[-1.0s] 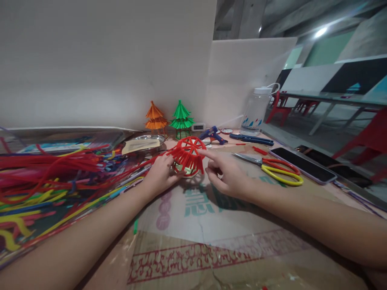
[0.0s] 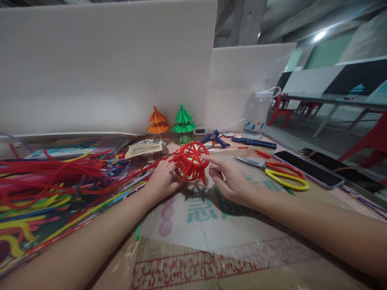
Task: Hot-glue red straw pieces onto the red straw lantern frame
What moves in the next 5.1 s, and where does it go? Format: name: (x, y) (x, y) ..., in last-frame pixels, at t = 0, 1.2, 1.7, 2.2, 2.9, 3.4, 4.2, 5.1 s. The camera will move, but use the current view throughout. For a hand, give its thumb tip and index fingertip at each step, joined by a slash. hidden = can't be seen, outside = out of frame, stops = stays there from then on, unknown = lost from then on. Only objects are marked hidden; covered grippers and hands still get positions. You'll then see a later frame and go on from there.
blue hot glue gun: (213, 137) (212, 137) (223, 130) (232, 172) (231, 171) stops
left hand: (184, 177)/(184, 166) (182, 170)/(179, 173) (184, 171)/(182, 167) (176, 171)/(178, 165) stops
right hand: (211, 173)/(198, 160) (209, 145)/(213, 143) (216, 137)/(213, 136) (220, 180)/(221, 178) (218, 178)/(226, 174) (219, 176)/(225, 173) (218, 178)/(226, 173) (218, 178)/(223, 178)

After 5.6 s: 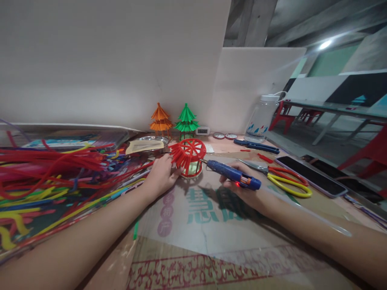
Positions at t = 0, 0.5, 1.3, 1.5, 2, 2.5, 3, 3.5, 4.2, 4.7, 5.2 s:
blue hot glue gun: (235, 175) (234, 175) (236, 175) (236, 175) (237, 174) (237, 174) (236, 173) (237, 173) (235, 174) (242, 156) (213, 140)
left hand: (179, 168)/(178, 165) (179, 168)/(177, 164) (178, 169)/(178, 164) (180, 169)/(179, 163) (179, 170)/(180, 162) (179, 170)/(180, 163) (179, 170)/(181, 161) (179, 170)/(180, 163) (181, 168)/(180, 164) (179, 168)/(178, 168) (168, 173)/(175, 175)
right hand: (222, 182)/(224, 173) (222, 181)/(223, 171) (222, 180)/(227, 175) (222, 180)/(227, 174) (222, 179)/(228, 175) (223, 179)/(227, 175) (222, 179)/(226, 172) (222, 179)/(226, 173) (221, 181)/(225, 174) (229, 162)/(230, 162) (211, 146)/(217, 149)

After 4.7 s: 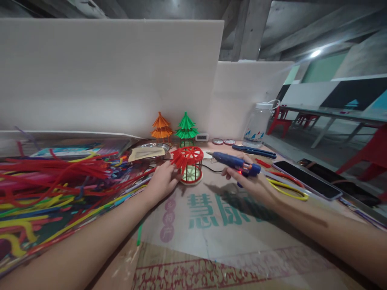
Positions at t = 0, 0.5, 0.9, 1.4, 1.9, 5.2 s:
blue hot glue gun: (236, 164) (212, 147) (215, 146) stops
short red straw piece: hidden hidden hidden (207, 199) (210, 181) (209, 179)
left hand: (180, 175)/(179, 174) (169, 179)/(176, 181) (188, 180)/(197, 170) (208, 201)/(212, 182) (186, 194)/(182, 191) unknown
right hand: (226, 168)/(228, 168) (210, 152)/(216, 155) (224, 156)/(222, 149) (209, 201)/(206, 204) (213, 185)/(213, 191) (207, 183)/(215, 193)

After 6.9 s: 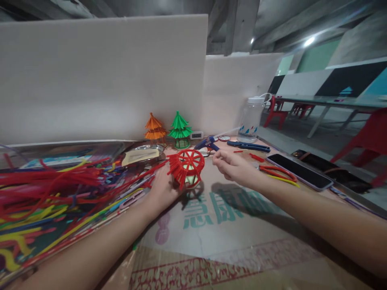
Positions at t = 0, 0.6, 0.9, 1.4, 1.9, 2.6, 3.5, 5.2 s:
left hand: (191, 181)/(191, 169) (189, 181)/(185, 172) (189, 181)/(184, 170) (190, 180)/(185, 169) (189, 180)/(184, 172) (190, 183)/(186, 173) (166, 175)/(168, 171) (188, 187)/(184, 179)
right hand: (210, 161)/(216, 166) (211, 172)/(214, 176) (208, 174)/(216, 182) (206, 181)/(211, 184) (209, 177)/(207, 177) (209, 174)/(206, 175) (210, 177)/(208, 180) (208, 182)/(206, 183)

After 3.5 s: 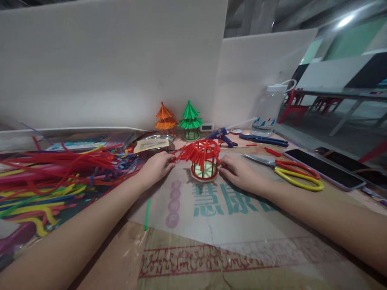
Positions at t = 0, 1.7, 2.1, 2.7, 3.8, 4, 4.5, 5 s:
red straw lantern frame: (203, 160) (203, 162) (206, 165) (202, 164) (200, 161) (197, 158) (193, 156) (192, 155)
blue hot glue gun: (220, 135) (220, 135) (220, 135) (220, 135) (230, 125) (237, 127) (241, 170) (236, 175)
left hand: (175, 164)/(177, 161) (198, 176)/(194, 169) (201, 183)/(193, 180) (194, 175)/(190, 173) (193, 171)/(191, 169) (190, 167)/(188, 164) (188, 168)/(186, 162) (187, 168)/(188, 164)
right hand: (220, 168)/(219, 171) (219, 173)/(216, 174) (218, 170)/(214, 173) (219, 168)/(217, 171) (222, 131)/(223, 133) (227, 134)/(224, 136) (224, 177)/(229, 178) (222, 182)/(223, 175)

